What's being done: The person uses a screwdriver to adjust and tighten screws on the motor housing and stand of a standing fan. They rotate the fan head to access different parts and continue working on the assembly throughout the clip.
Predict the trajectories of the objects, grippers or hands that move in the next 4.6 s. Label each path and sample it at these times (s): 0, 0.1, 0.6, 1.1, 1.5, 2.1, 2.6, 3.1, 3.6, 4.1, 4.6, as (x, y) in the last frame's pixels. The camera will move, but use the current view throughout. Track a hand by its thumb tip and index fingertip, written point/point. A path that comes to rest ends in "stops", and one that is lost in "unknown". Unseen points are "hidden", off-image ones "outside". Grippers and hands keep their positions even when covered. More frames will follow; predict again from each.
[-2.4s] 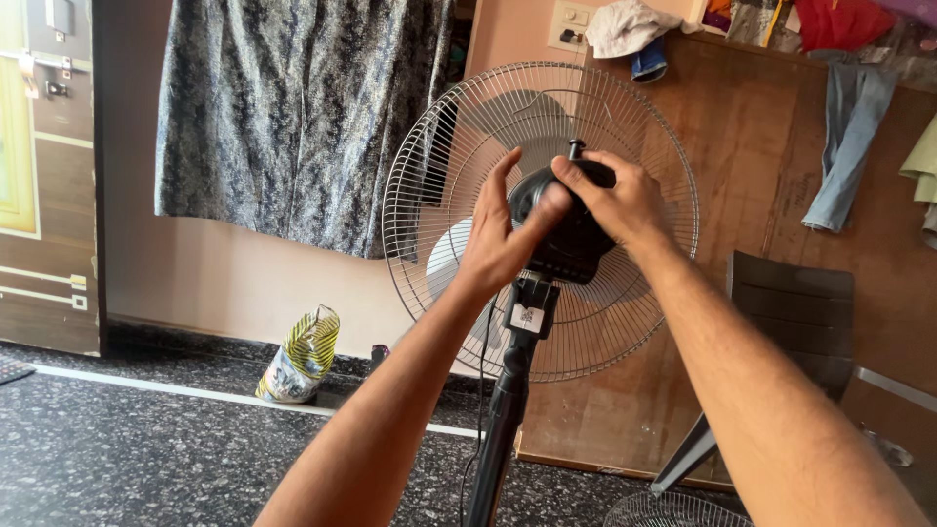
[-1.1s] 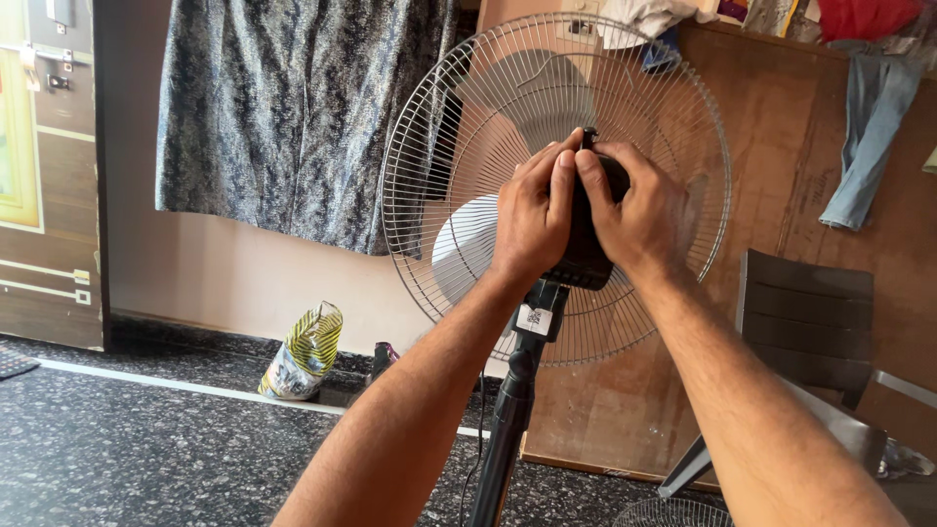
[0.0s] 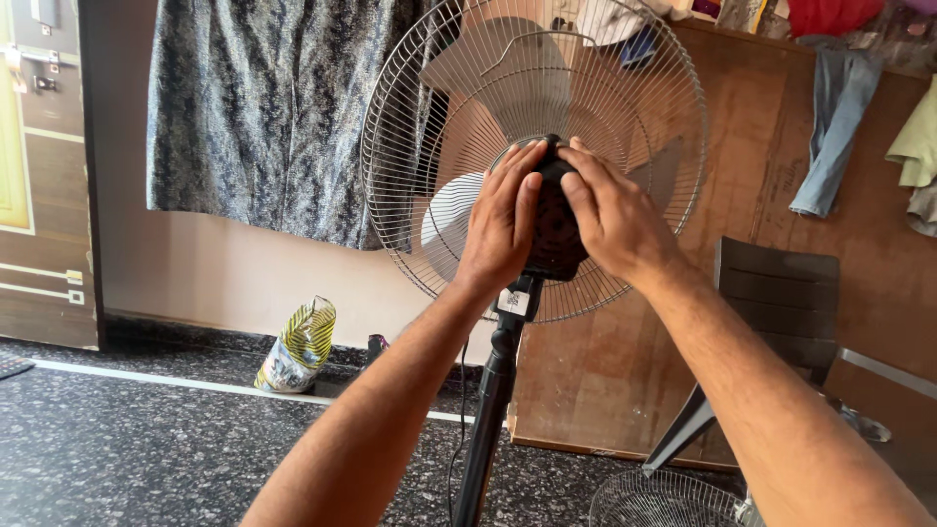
black standing fan: (550, 217) (552, 221) (553, 213) (553, 213) (553, 213) (553, 213) (553, 213) (553, 213) (535, 201) (543, 198) (547, 199)
blue-handled screwdriver: hidden hidden outside outside (658, 521) (658, 486) (693, 429) (685, 340) (596, 299) (568, 296) (561, 282)
left hand: (535, 179)/(542, 142) (546, 188)/(539, 145) (621, 311)/(658, 251) (663, 509)/(676, 466) outside/(658, 512) (626, 516)/(640, 470) (655, 424)/(667, 360) (546, 318)/(530, 290) (507, 365)/(463, 320) (528, 369)/(496, 349) (528, 349)/(515, 340)
right hand: (571, 178)/(567, 148) (561, 198)/(570, 147) (635, 305)/(636, 239) (665, 516)/(668, 508) outside (652, 525)/(648, 514) (662, 462)/(673, 418) (648, 373)/(650, 309) (628, 327)/(599, 268) (627, 337)/(597, 273) (605, 327)/(593, 269)

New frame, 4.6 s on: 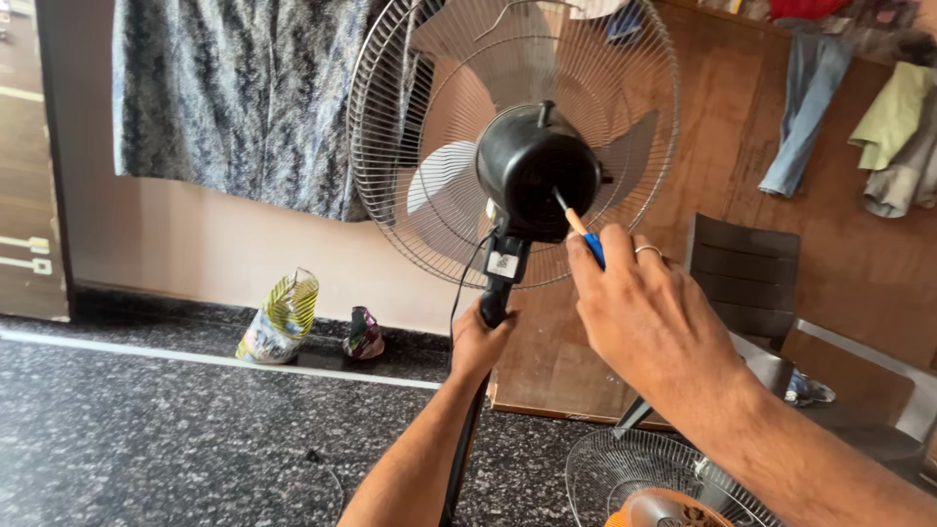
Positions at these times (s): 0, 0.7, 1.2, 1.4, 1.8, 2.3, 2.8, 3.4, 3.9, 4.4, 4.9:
blue-handled screwdriver: (578, 224) (584, 208) (570, 195) (554, 187) (535, 199) (545, 197) (551, 193) (550, 188) (551, 195) (558, 202) (551, 205)
left hand: (517, 314)/(504, 306) (545, 256)/(473, 219) (524, 256)/(471, 208) (526, 251)/(471, 200) (526, 253)/(473, 196) (525, 254)/(474, 194) (524, 254)/(475, 197) (525, 257)/(476, 200) (525, 260)/(475, 198) stops
right hand: (595, 284)/(586, 231) (624, 253)/(597, 206) (606, 251)/(604, 214) (608, 244)/(599, 209) (613, 272)/(590, 205) (617, 249)/(579, 200) (624, 252)/(591, 198) (621, 232)/(591, 193) (602, 246)/(587, 203) (584, 253)/(594, 219) (579, 256)/(592, 244)

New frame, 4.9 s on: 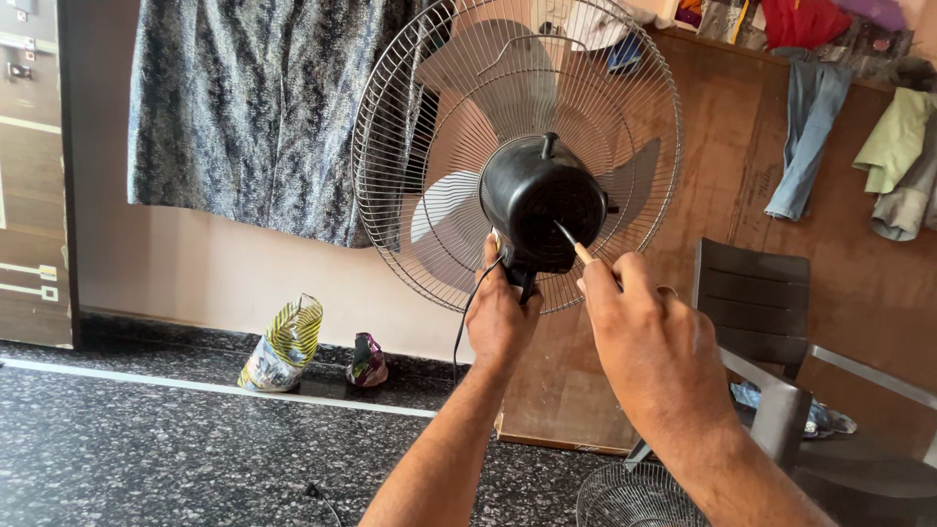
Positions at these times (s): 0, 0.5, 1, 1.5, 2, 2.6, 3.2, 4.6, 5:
blue-handled screwdriver: (583, 253) (577, 253) (583, 246) (625, 282) (574, 116) (556, 135) (567, 123) (633, 124) (614, 265)
right hand: (596, 291)/(610, 280) (604, 299)/(600, 262) (588, 284)/(598, 247) (603, 314)/(639, 317) (588, 143)/(573, 121) (591, 163)/(557, 137) (551, 158)/(566, 155) (609, 156)/(609, 160) (625, 293)/(649, 281)

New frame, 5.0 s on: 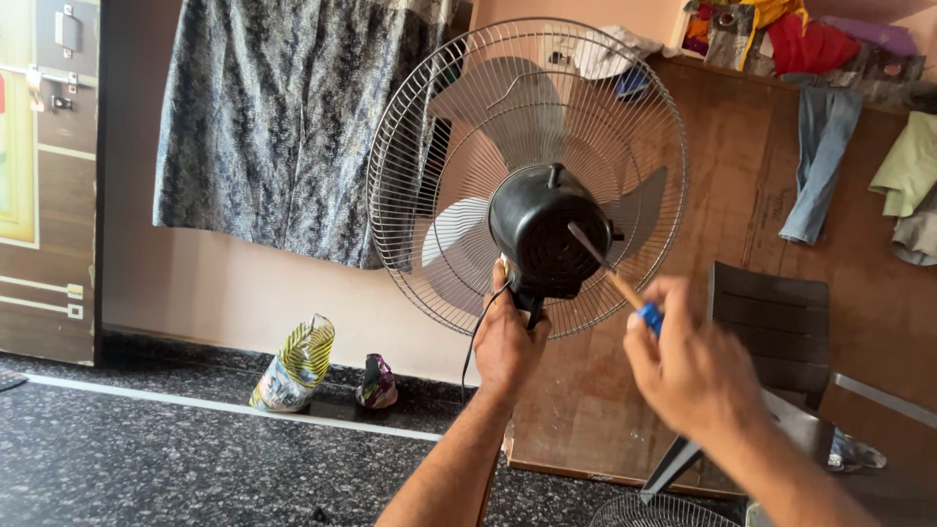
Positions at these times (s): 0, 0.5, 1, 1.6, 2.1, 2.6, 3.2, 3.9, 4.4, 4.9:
blue-handled screwdriver: (621, 285) (609, 294) (602, 282) (599, 268) (592, 274) (596, 271) (606, 273) (596, 275) (692, 268) (666, 250)
right hand: (633, 314)/(657, 302) (629, 347)/(634, 315) (618, 329)/(629, 290) (642, 312)/(623, 269) (632, 318)/(605, 276) (655, 323)/(607, 266) (679, 316)/(619, 272) (657, 331)/(604, 269) (694, 290)/(701, 291) (626, 245)/(631, 237)

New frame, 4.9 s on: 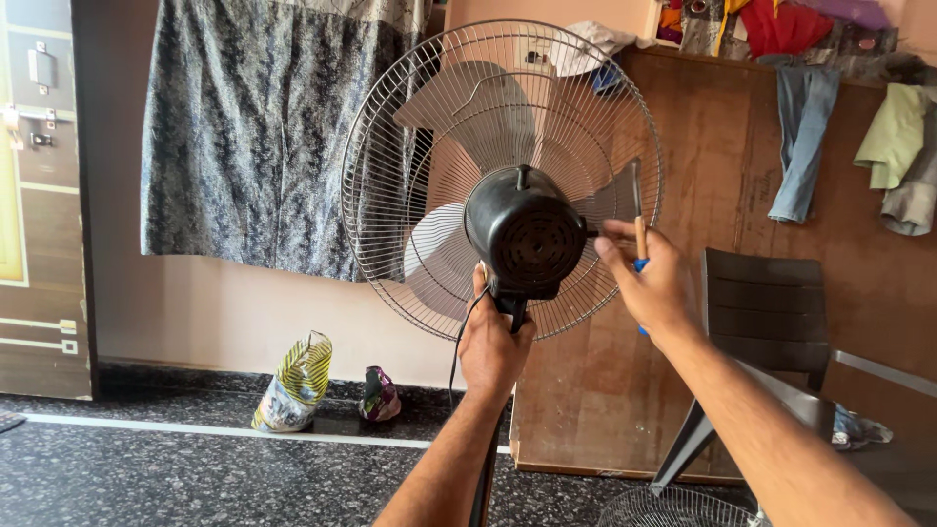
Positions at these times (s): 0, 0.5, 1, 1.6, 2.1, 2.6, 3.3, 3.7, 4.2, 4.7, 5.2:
blue-handled screwdriver: (641, 242) (632, 236) (630, 232) (626, 233) (625, 226) (565, 265) (572, 290) (575, 273) (554, 267) (545, 262) (572, 279)
right hand: (600, 240)/(606, 231) (598, 242)/(592, 233) (594, 252)/(593, 221) (588, 249)/(591, 228) (589, 236)/(586, 222) (582, 272)/(589, 271) (599, 319)/(586, 280) (624, 307)/(580, 262) (592, 306)/(565, 258) (595, 308)/(562, 254) (592, 310)/(585, 266)

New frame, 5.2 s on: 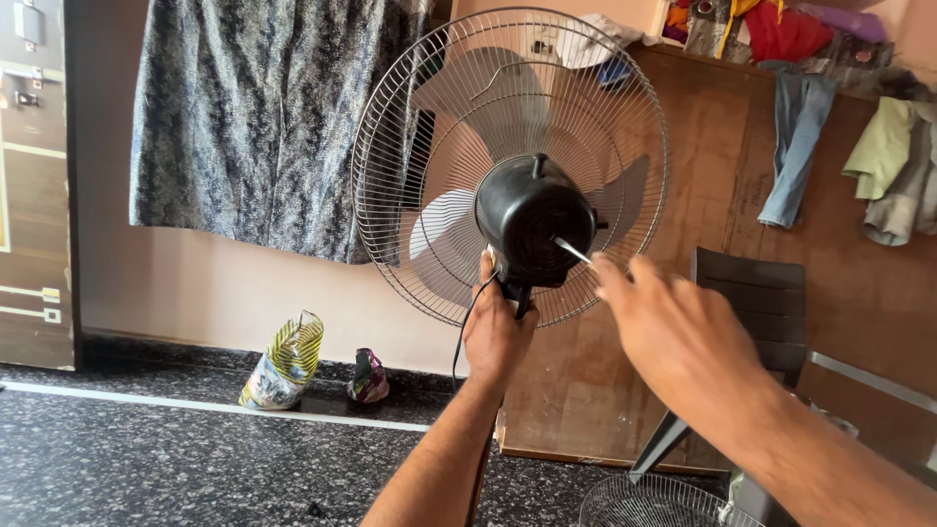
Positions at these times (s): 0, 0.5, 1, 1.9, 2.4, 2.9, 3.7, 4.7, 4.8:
black standing fan: (536, 220) (527, 216) (528, 206) (525, 209) (522, 207) (526, 214) (527, 211) (524, 198) (523, 197)
blue-handled screwdriver: (593, 265) (578, 376) (519, 393) (505, 406) (506, 413) (508, 414) (510, 405) (507, 385) (507, 384)
left hand: (531, 312)/(477, 253) (536, 320)/(485, 287) (532, 309)/(493, 291) (532, 311)/(488, 284) (532, 316)/(488, 287) (533, 320)/(493, 298) (534, 309)/(496, 294) (531, 294)/(492, 275) (530, 296)/(487, 272)
right hand: (613, 296)/(606, 252) (562, 390)/(567, 394) (489, 396)/(499, 374) (473, 416)/(482, 404) (471, 423)/(480, 410) (473, 422)/(481, 405) (478, 410)/(488, 394) (474, 384)/(490, 375) (471, 385)/(489, 378)

